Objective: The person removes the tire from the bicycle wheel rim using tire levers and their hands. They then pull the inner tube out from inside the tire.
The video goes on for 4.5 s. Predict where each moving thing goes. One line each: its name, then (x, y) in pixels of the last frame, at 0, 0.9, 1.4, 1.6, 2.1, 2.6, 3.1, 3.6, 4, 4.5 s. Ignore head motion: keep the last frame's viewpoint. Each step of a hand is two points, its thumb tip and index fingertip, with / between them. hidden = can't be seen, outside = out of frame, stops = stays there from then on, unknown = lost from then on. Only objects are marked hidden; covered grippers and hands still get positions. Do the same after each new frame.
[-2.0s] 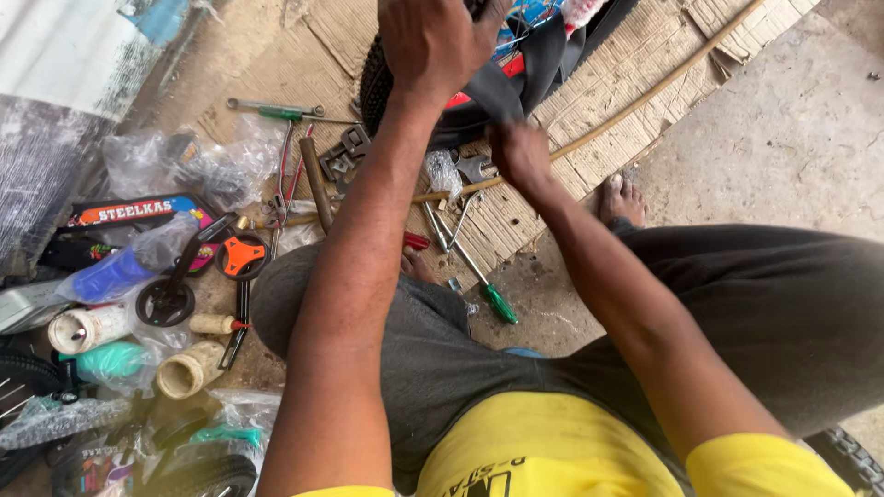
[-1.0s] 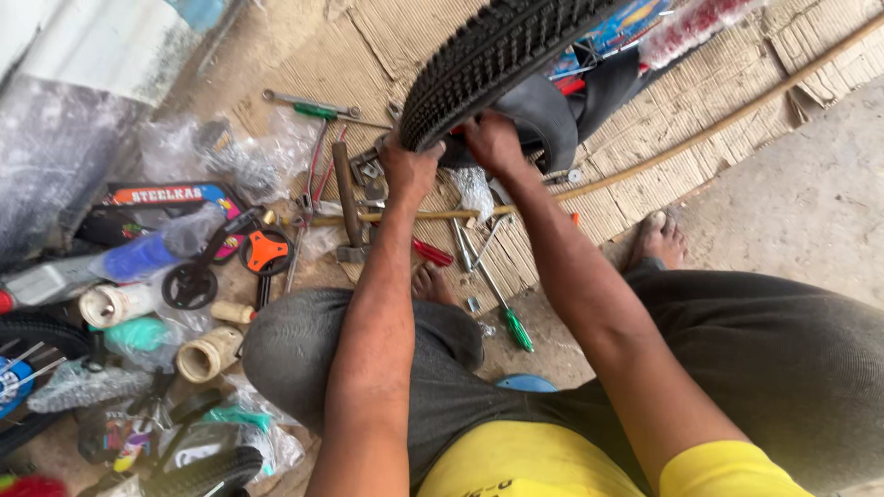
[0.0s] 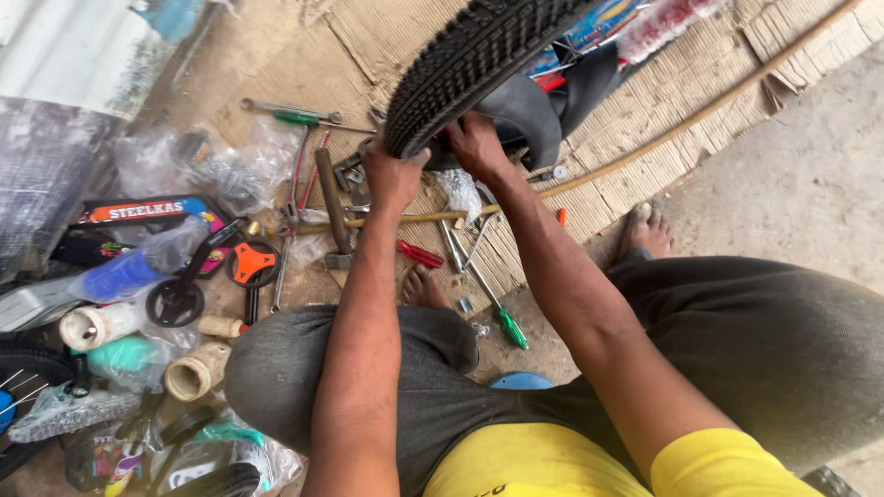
bicycle wheel with knobby black tire and red rim: (483, 55) (422, 127) (457, 85) (464, 75) (484, 59) (482, 63) (497, 56) (505, 49) (508, 47) (506, 55)
right hand: (446, 122)/(446, 123) (449, 125)/(445, 127) (447, 115)/(445, 129) (448, 124)/(445, 129) (444, 132)/(439, 130) (447, 125)/(440, 133) (449, 129)/(447, 139) (453, 137)/(448, 137) (456, 145)/(449, 135) (461, 153)/(448, 142)

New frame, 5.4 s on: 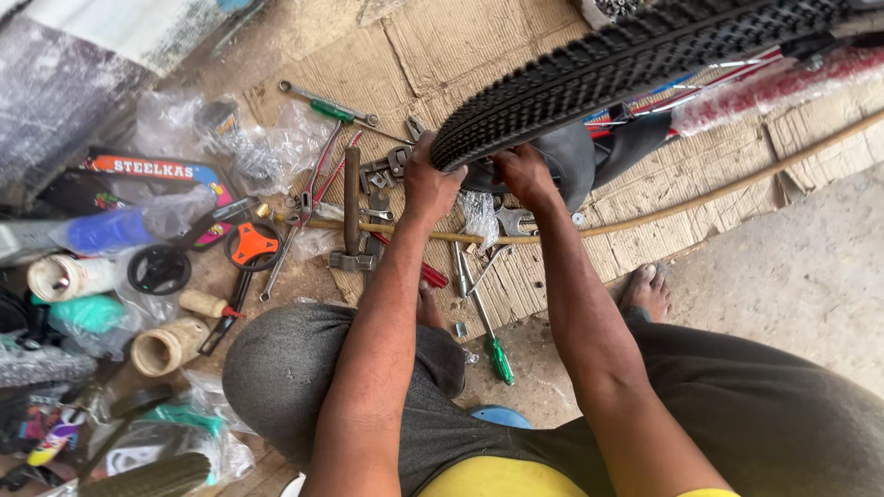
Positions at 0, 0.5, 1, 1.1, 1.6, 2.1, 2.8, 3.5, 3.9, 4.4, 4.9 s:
right hand: (495, 152)/(496, 156) (498, 161)/(499, 160) (503, 150)/(501, 151) (501, 148)/(497, 150) (494, 148)/(493, 159) (502, 154)/(498, 148) (503, 145)/(502, 139) (504, 152)/(502, 153) (504, 144)/(502, 151) (503, 150)/(503, 154) (503, 149)/(499, 159)

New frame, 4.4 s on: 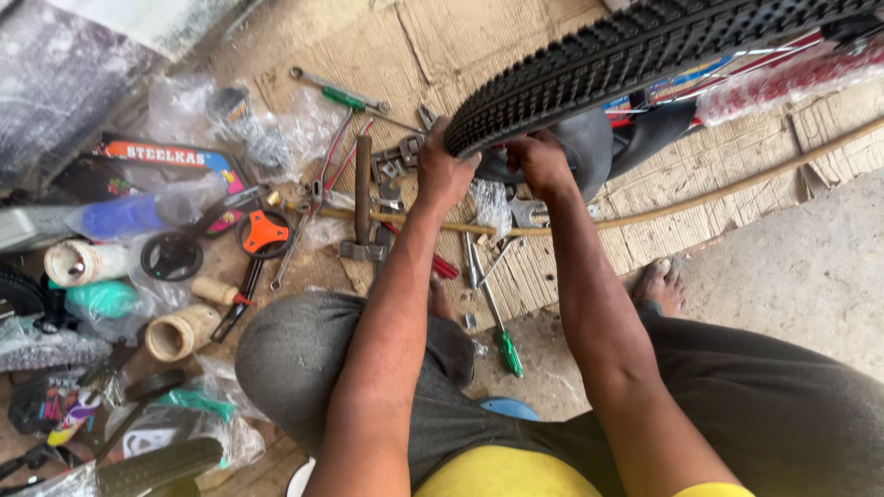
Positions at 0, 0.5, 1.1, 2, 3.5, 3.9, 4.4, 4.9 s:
bicycle wheel with knobby black tire and red rim: (601, 64) (601, 65) (596, 66) (597, 66) (591, 60) (584, 70) (548, 95) (552, 110)
left hand: (479, 153)/(466, 134) (479, 153)/(465, 134) (480, 152)/(467, 132) (478, 149)/(465, 129) (480, 152)/(466, 132) (464, 163)/(468, 142) (467, 79)/(473, 74) (493, 122)/(497, 123)
right hand: (511, 138)/(511, 142) (511, 137)/(506, 147) (511, 144)/(511, 136) (509, 134)/(506, 132) (506, 135)/(504, 136) (539, 144)/(533, 147) (572, 242)/(570, 232) (559, 153)/(571, 142)

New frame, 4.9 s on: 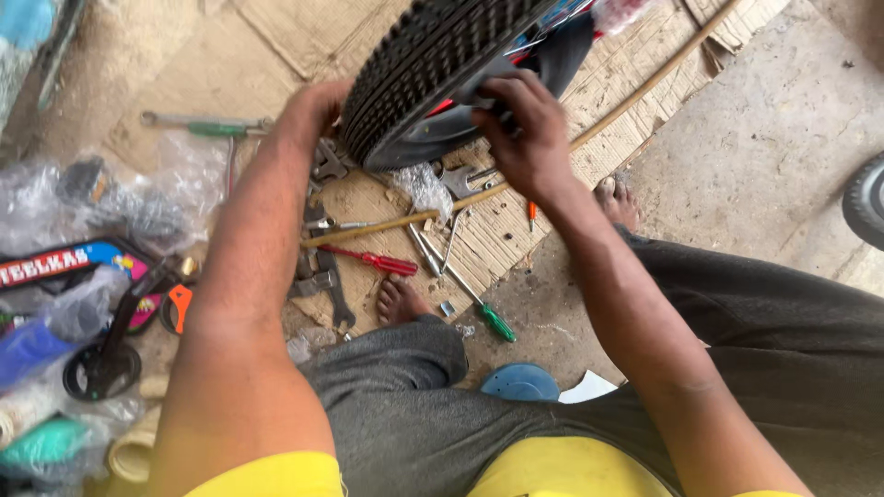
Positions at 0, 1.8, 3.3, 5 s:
bicycle wheel with knobby black tire and red rim: (449, 62) (495, 43) (678, 134) (678, 134)
dark gray rubber inner tube: (504, 90) (508, 117) (395, 184) (365, 151)
left hand: (391, 99)/(396, 98) outside (66, 277)/(109, 196) (80, 292)/(78, 238)
right hand: (472, 110)/(479, 94) (507, 137)/(522, 137) (567, 45)/(574, 26) unknown

